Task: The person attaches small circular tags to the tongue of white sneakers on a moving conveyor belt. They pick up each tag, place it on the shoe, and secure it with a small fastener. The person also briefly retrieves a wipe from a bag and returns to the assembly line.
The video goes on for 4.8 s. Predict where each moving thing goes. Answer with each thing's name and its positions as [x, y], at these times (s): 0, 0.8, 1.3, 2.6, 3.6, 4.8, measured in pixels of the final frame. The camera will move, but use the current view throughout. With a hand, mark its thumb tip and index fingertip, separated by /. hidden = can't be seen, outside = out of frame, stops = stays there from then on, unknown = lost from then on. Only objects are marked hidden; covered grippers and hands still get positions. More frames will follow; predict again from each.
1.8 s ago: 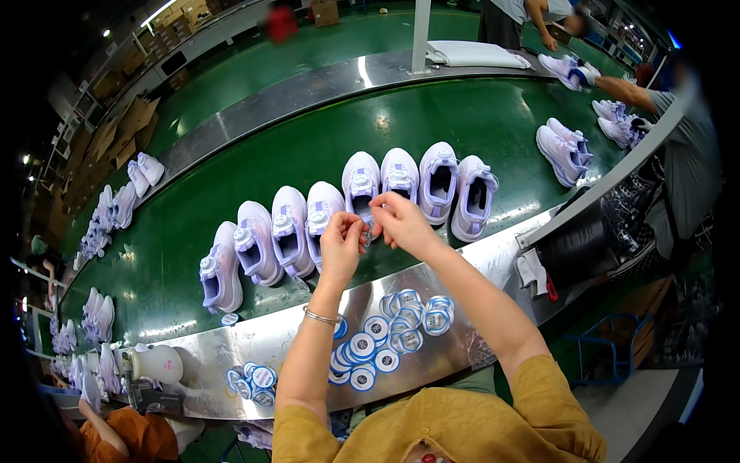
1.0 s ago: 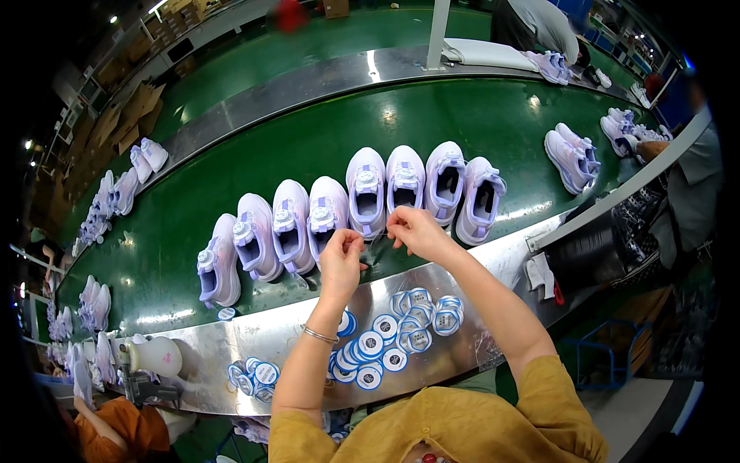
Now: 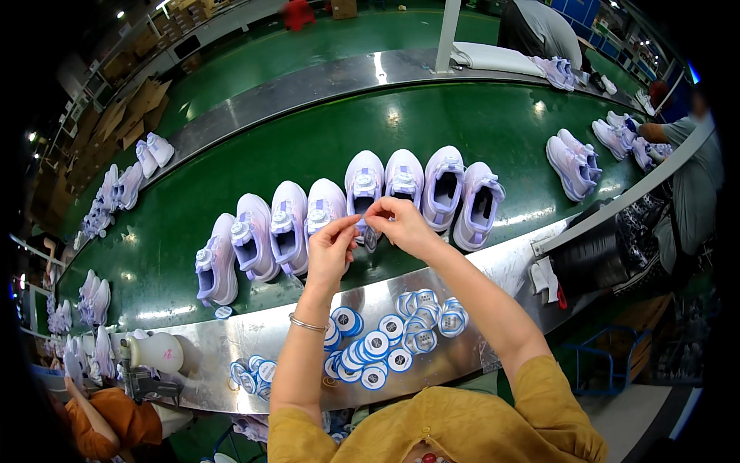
white and lilac sneaker: [443, 188] [443, 188] [443, 188] [443, 188] [443, 188] [414, 187]
white and lilac sneaker: [479, 206] [479, 206] [479, 206] [479, 206] [479, 206] [455, 208]
round blue-rimmed tag: [370, 238] [371, 235] [371, 233] [348, 264] stops
left hand: [354, 228]/[358, 217] [362, 230]/[355, 206] [375, 235]/[376, 234] [490, 406]/[497, 364] [507, 354]/[502, 327] [463, 257]/[479, 228]
right hand: [368, 219]/[368, 218] [362, 231]/[366, 229] [497, 240]/[494, 231] [509, 381]/[513, 381] [563, 335]/[565, 328] [537, 255]/[538, 244]

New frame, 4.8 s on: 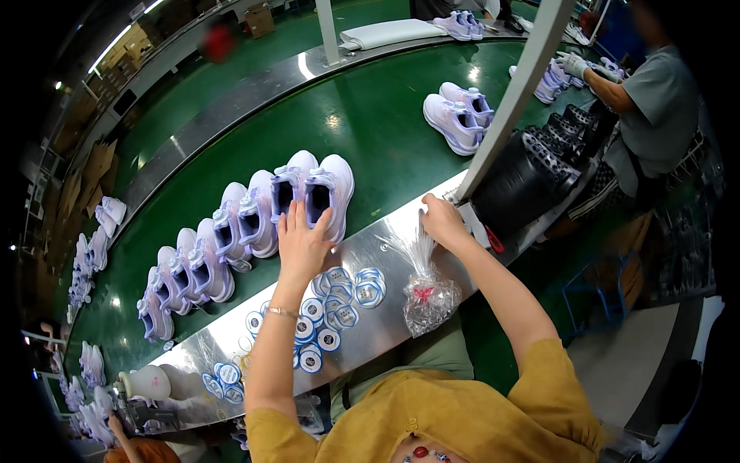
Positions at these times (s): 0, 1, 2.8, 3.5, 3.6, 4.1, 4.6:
white and lilac sneaker: [291, 188] [364, 174] stops
white and lilac sneaker: [330, 196] [396, 170] stops
round blue-rimmed tag: hidden hidden [356, 307] [339, 343] [341, 357] [338, 377] [347, 368]
thin clear plastic fastener: hidden [427, 225] [356, 303] [338, 338] [335, 350] [330, 367] [338, 357]
left hand: [328, 240]/[329, 210] [430, 268]/[426, 254] [350, 315]/[351, 310] [342, 346]/[342, 343] [337, 355]/[341, 356] [306, 349]/[300, 346] [297, 320]/[288, 312]
right hand: [426, 216]/[426, 205] [435, 214]/[435, 208] [365, 303]/[367, 299] [342, 339]/[343, 335] [339, 352]/[341, 348] [335, 370]/[341, 367] [343, 362]/[350, 358]

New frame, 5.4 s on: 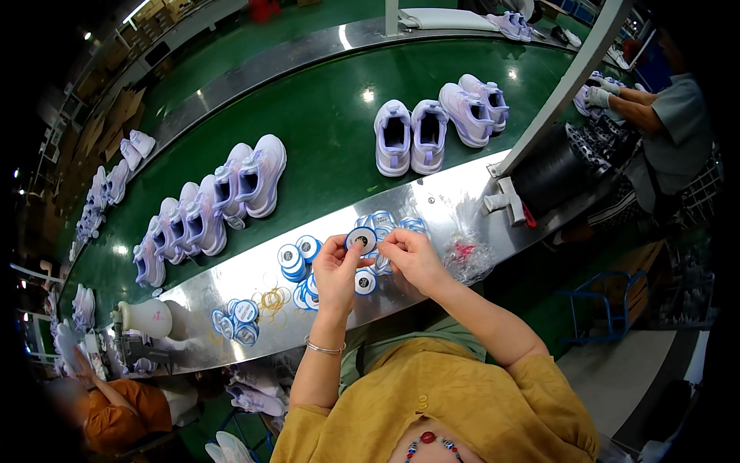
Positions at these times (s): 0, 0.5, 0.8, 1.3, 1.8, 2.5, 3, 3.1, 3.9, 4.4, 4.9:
white and lilac sneaker: [392, 138] [392, 138] [392, 138] [391, 122] [398, 119] [381, 120] stops
white and lilac sneaker: [428, 137] [428, 137] [428, 137] [428, 137] [433, 111] [418, 111] stops
round blue-rimmed tag: [383, 262] [385, 244] [404, 206] hidden hidden hidden hidden hidden hidden hidden hidden
round blue and white tag with dark center: [361, 241] [380, 239] [402, 199] hidden hidden hidden [405, 151] [432, 137] [404, 142] [412, 140] [416, 142]
thin clear plastic fastener: [377, 244] [387, 232] [400, 198] [407, 158] [433, 140] [430, 131] [408, 134] [435, 120] [402, 129] [407, 128] [413, 133]
left hand: [358, 241]/[358, 239] [375, 234]/[376, 227] [396, 206]/[394, 202] [398, 158]/[390, 139] [419, 144]/[411, 142] [416, 134]/[416, 138] [406, 135]/[406, 137] [423, 126]/[424, 128] [402, 138]/[399, 119] [408, 138]/[404, 113] [413, 139]/[406, 116]
right hand: [380, 244]/[382, 253] [393, 233]/[392, 235] [405, 209]/[403, 208] [412, 159]/[413, 164] [444, 139]/[444, 139] [446, 131]/[441, 124] [420, 124]/[416, 125] [441, 115]/[436, 117] [407, 131]/[406, 132] [413, 130]/[413, 132] [418, 134]/[417, 135]

